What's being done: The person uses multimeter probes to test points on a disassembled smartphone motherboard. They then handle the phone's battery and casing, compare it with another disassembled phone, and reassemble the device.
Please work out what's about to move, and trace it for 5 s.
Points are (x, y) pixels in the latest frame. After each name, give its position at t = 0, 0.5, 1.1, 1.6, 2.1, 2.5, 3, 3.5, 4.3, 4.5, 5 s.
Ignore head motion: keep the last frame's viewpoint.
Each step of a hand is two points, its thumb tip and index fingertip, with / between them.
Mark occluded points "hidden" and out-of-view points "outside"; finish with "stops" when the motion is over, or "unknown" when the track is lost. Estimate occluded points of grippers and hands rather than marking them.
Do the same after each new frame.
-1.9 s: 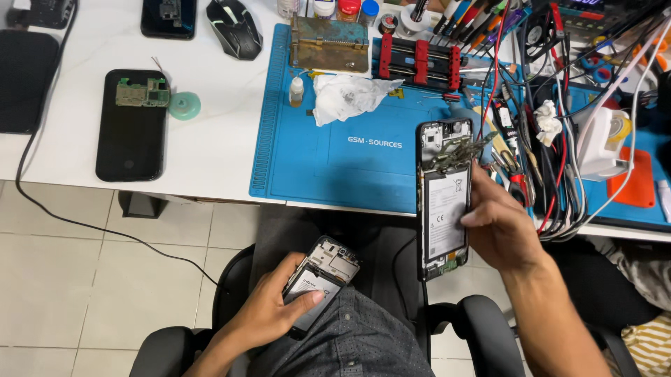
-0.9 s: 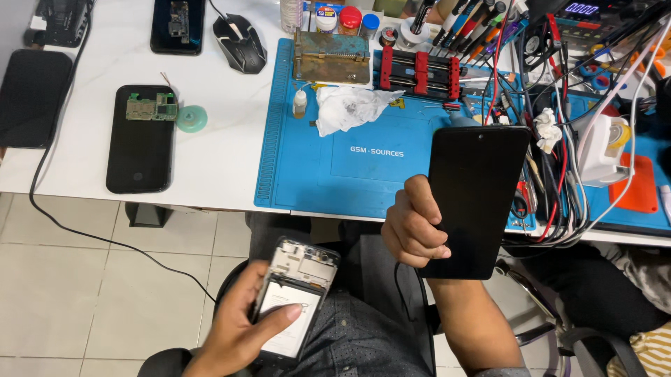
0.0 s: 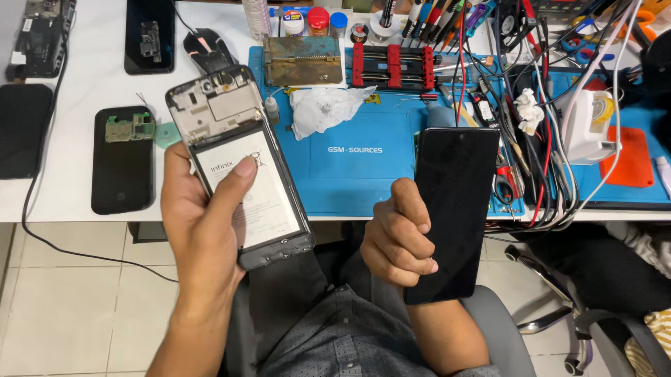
opened smartphone with green motherboard: (453, 215) (438, 185) (389, 196) (411, 210) (386, 222) (378, 229) (374, 234) (349, 229) (341, 241) (340, 240) (347, 243)
Infinix phone with silver frame and battery: (241, 168) (295, 232) (299, 270) (322, 272) (308, 266) (312, 269) (317, 265) (299, 272) (288, 287) (289, 286) (296, 288)
left hand: (247, 171)/(215, 136) (292, 223)/(273, 187) (266, 259)/(281, 222) (288, 262)/(302, 228) (275, 255)/(284, 228) (282, 261)/(292, 235) (289, 257)/(303, 229) (270, 266)/(281, 237) (251, 279)/(263, 250) (253, 279)/(266, 250) (260, 279)/(274, 254)
right hand: (411, 242)/(426, 233) (455, 152)/(432, 192) (417, 172)/(414, 189) (446, 189)/(439, 206) (404, 218)/(425, 194) (400, 217)/(411, 208) (390, 218)/(401, 210) (356, 221)/(365, 217) (349, 239)/(369, 223) (348, 242)/(358, 235) (351, 243)/(361, 230)

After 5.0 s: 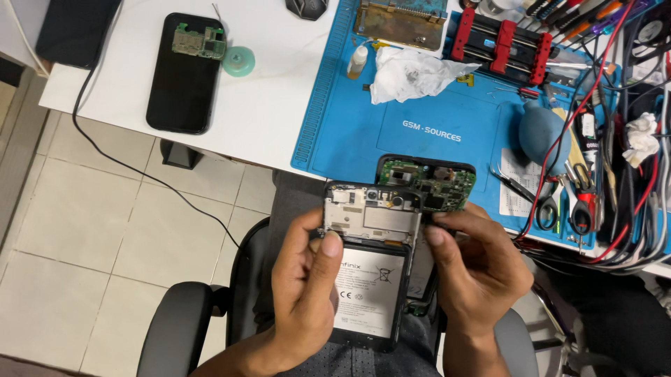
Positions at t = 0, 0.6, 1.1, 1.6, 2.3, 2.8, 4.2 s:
opened smartphone with green motherboard: (425, 232) (441, 213) (438, 219) (408, 182) (410, 179) (410, 179) (394, 234)
Infinix phone with silver frame and battery: (367, 267) (378, 266) (371, 268) (347, 238) (366, 226) (382, 232) (367, 277)
left hand: (333, 248)/(346, 224) (343, 246)/(357, 213) (338, 249)/(350, 223) (289, 203)/(371, 193) (359, 228)/(352, 175) (381, 220)/(371, 203) (363, 238)/(386, 209)
right hand: (433, 235)/(446, 224) (433, 230)/(448, 235) (429, 237)/(445, 241) (415, 164)/(444, 148) (358, 283)/(375, 225) (402, 249)/(404, 227) (410, 240)/(398, 226)

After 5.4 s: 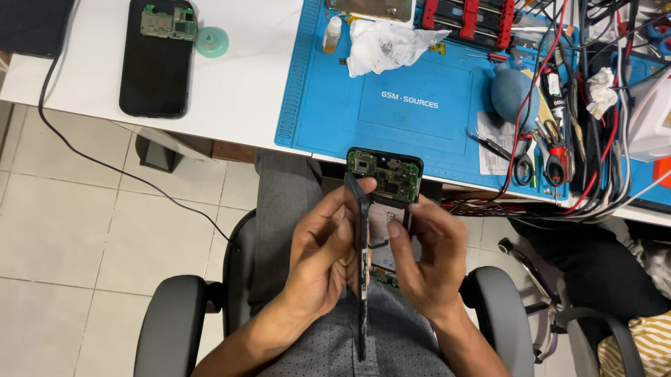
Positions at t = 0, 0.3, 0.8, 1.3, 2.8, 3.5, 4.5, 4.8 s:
opened smartphone with green motherboard: (383, 217) (426, 197) (428, 193) (423, 191) (396, 183) (403, 191) (381, 244) (373, 244)
Infinix phone with silver frame and battery: (359, 260) (259, 227) (275, 245) (285, 238) (375, 216) (375, 218) (352, 264) (350, 271)
left hand: (347, 229)/(370, 187) (251, 187)/(306, 151) (297, 188)/(371, 181) (308, 184)/(381, 178) (359, 210)/(341, 173) (361, 213)/(334, 179) (340, 240)/(341, 227) (339, 248)/(337, 229)
right hand: (397, 234)/(414, 216) (447, 206)/(492, 184) (448, 198)/(490, 178) (442, 196)/(484, 176) (415, 218)/(407, 203) (408, 226)/(419, 222) (381, 268)/(390, 259) (377, 272)/(380, 253)

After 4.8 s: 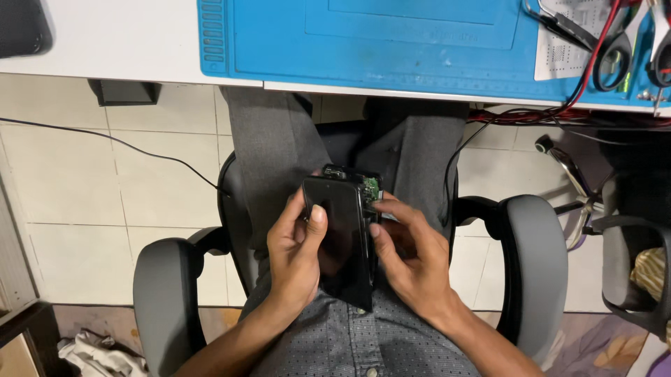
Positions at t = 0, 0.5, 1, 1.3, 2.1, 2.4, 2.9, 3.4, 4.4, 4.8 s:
opened smartphone with green motherboard: (369, 204) (376, 209) (364, 225) (366, 222) (381, 211) (382, 207) (376, 201) (368, 183) (376, 189) (365, 149)
Infinix phone with silver frame and battery: (341, 241) (345, 244) (335, 244) (338, 245) (346, 242) (347, 239) (339, 226) (344, 228) (346, 228) (343, 190)
left hand: (322, 216)/(322, 183) (330, 221)/(326, 184) (315, 213)/(324, 178) (320, 218)/(325, 181) (334, 220)/(331, 196) (338, 216)/(329, 190) (320, 208)/(315, 182) (321, 217)/(314, 186) (322, 216)/(317, 188) (298, 198)/(291, 147)
right hand: (376, 239)/(379, 214) (384, 231)/(377, 217) (387, 235)/(384, 220) (374, 245)/(374, 225) (382, 239)/(387, 234) (382, 231)/(389, 228) (379, 231)/(386, 226) (382, 221)/(403, 207) (382, 222)/(402, 196) (406, 201)/(449, 162)

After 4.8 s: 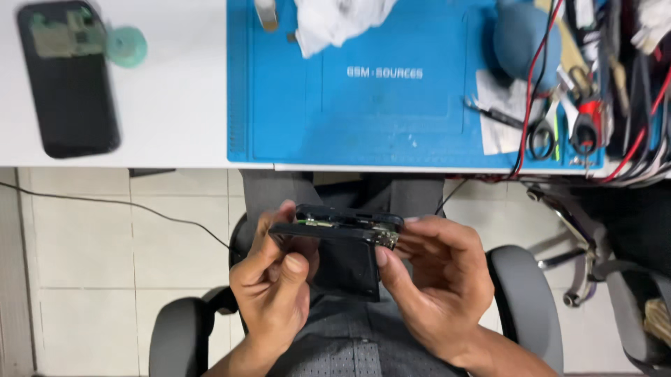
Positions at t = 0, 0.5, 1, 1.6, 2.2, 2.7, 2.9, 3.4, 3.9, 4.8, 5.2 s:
opened smartphone with green motherboard: (351, 222) (346, 137) (341, 113) (335, 123) (345, 122) (347, 129) (345, 133) (340, 124) (340, 125) (364, 143) (365, 148)
Infinix phone with silver frame and battery: (335, 254) (320, 166) (319, 140) (307, 139) (320, 145) (322, 151) (321, 152) (325, 157) stops
left hand: (299, 262)/(295, 220) (281, 183)/(270, 134) (282, 152)/(274, 109) (277, 154)/(261, 102) (284, 155)/(282, 113) (285, 161)/(286, 124) (286, 167)/(275, 121) (287, 167)/(279, 128) (289, 165)/(283, 131) (290, 154)/(285, 112) (291, 160)/(287, 118)
right hand: (385, 263)/(416, 231) (385, 178)/(431, 142) (381, 150)/(426, 120) (383, 163)/(424, 130) (385, 159)/(430, 131) (389, 168)/(436, 149) (388, 176)/(428, 154) (385, 165)/(416, 143) (382, 165)/(418, 139) (402, 176)/(437, 157) (403, 177)/(443, 169)

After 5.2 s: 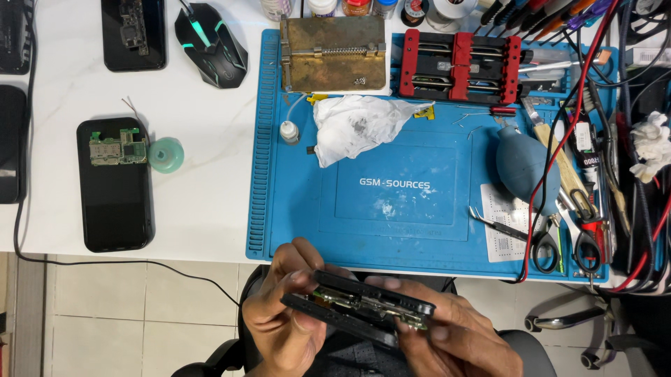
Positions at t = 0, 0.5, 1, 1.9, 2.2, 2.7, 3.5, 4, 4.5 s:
opened smartphone with green motherboard: (372, 296) (372, 287) (371, 285) (374, 331) (385, 352) (376, 341) (376, 334) stops
Infinix phone with silver frame and battery: (339, 320) (340, 314) (344, 313) (342, 364) outside (340, 369) (341, 365) stops
left hand: (307, 320)/(305, 283) (311, 320)/(308, 279) (314, 316)/(310, 278) (320, 364)/(306, 327) (324, 353)/(316, 356) (322, 353)/(308, 336) (329, 357)/(314, 331) (314, 360)/(314, 329) (308, 358)/(316, 330)
right hand: (405, 327)/(441, 336) (401, 319)/(438, 334) (401, 321)/(440, 334) (410, 346)/(410, 375) (451, 374)/(396, 331) (413, 367)/(425, 365) (401, 333)/(388, 339) (417, 356)/(449, 365) (416, 353)/(448, 364)

